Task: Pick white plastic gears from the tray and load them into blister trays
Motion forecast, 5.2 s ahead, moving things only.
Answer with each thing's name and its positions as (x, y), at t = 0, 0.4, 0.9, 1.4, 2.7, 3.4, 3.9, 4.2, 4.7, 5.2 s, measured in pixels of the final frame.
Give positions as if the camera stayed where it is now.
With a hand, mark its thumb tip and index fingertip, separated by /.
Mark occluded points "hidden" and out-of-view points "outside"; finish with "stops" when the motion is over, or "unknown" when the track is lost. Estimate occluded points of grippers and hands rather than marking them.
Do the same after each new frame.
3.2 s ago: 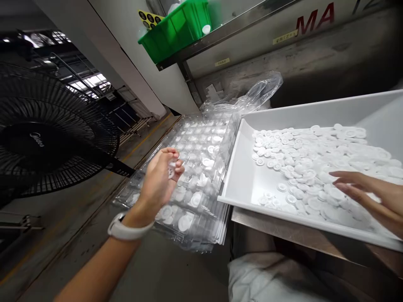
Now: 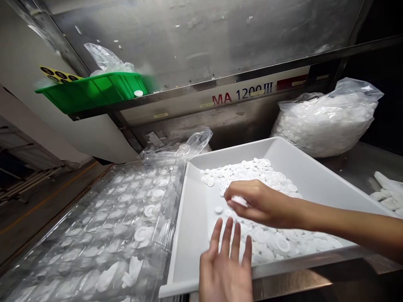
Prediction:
handful of white plastic gears: (239, 201) (238, 221) stops
right hand: (228, 210)/(227, 209) (241, 241)/(225, 211) (241, 210)/(233, 204) (240, 214)/(238, 207) (238, 213)/(233, 198) (240, 209)/(230, 193) (246, 208)/(241, 207) (248, 205)/(242, 208) (244, 206)/(238, 198) (244, 207)/(233, 187)

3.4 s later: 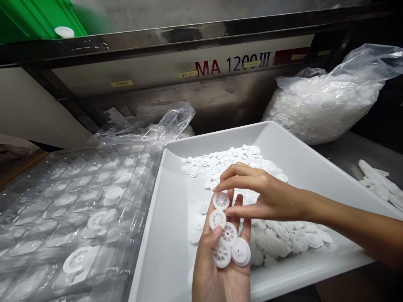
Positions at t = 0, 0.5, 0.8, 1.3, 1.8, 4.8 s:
left hand: (219, 218)/(211, 199) (208, 222)/(207, 202) (203, 225)/(204, 202) (203, 223)/(204, 204) (203, 224)/(204, 205) (210, 221)/(215, 197)
right hand: (229, 219)/(215, 196) (237, 220)/(229, 217) (239, 213)/(231, 216) (234, 213)/(226, 202) (234, 216)/(219, 187) (273, 258)/(266, 243)

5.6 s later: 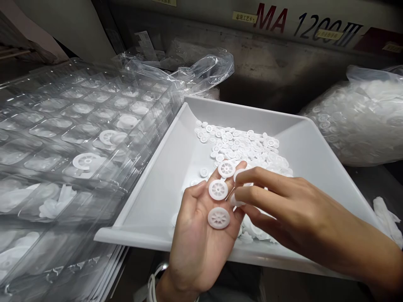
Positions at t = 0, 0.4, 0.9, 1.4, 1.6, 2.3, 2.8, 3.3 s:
handful of white plastic gears: (224, 191) (222, 188) (218, 187) (217, 186) (217, 185) (219, 186) stops
left hand: (211, 178)/(228, 156) (205, 177)/(222, 153) (205, 179)/(216, 157) (205, 178)/(211, 156) (204, 177)/(209, 156) (208, 178)/(223, 156) (210, 178)/(222, 157) (218, 189)/(215, 159)
right hand: (250, 211)/(238, 206) (254, 215)/(242, 215) (246, 204)/(239, 208) (262, 201)/(257, 194) (263, 203)/(262, 201) (238, 216)/(233, 221) (242, 225)/(249, 240) (244, 230)/(261, 249)

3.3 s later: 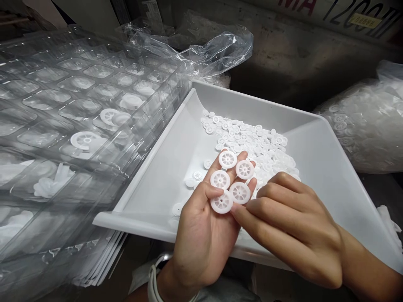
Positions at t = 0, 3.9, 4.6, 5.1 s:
handful of white plastic gears: (230, 180) (228, 182) (263, 206) (274, 216)
left hand: (227, 183)/(223, 151) (222, 174)/(224, 157) (265, 195)/(269, 155) (266, 187)/(259, 159)
right hand: (256, 230)/(271, 250) (297, 281)/(271, 285) (308, 188)/(289, 155) (314, 201)/(302, 161)

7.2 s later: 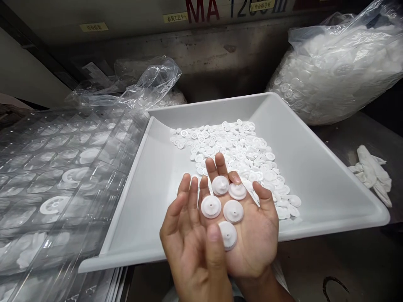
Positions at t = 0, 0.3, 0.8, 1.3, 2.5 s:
handful of white plastic gears: (225, 208) (224, 207) (219, 208) (216, 211) (228, 214)
left hand: (218, 219)/(190, 195) (230, 231)/(196, 188) (213, 218)/(187, 186) (206, 221)/(181, 191) (215, 215)/(178, 184)
right hand: (256, 180)/(246, 187) (255, 178)/(243, 182) (255, 181)/(244, 192) (242, 190)/(242, 194) (240, 184)/(243, 192)

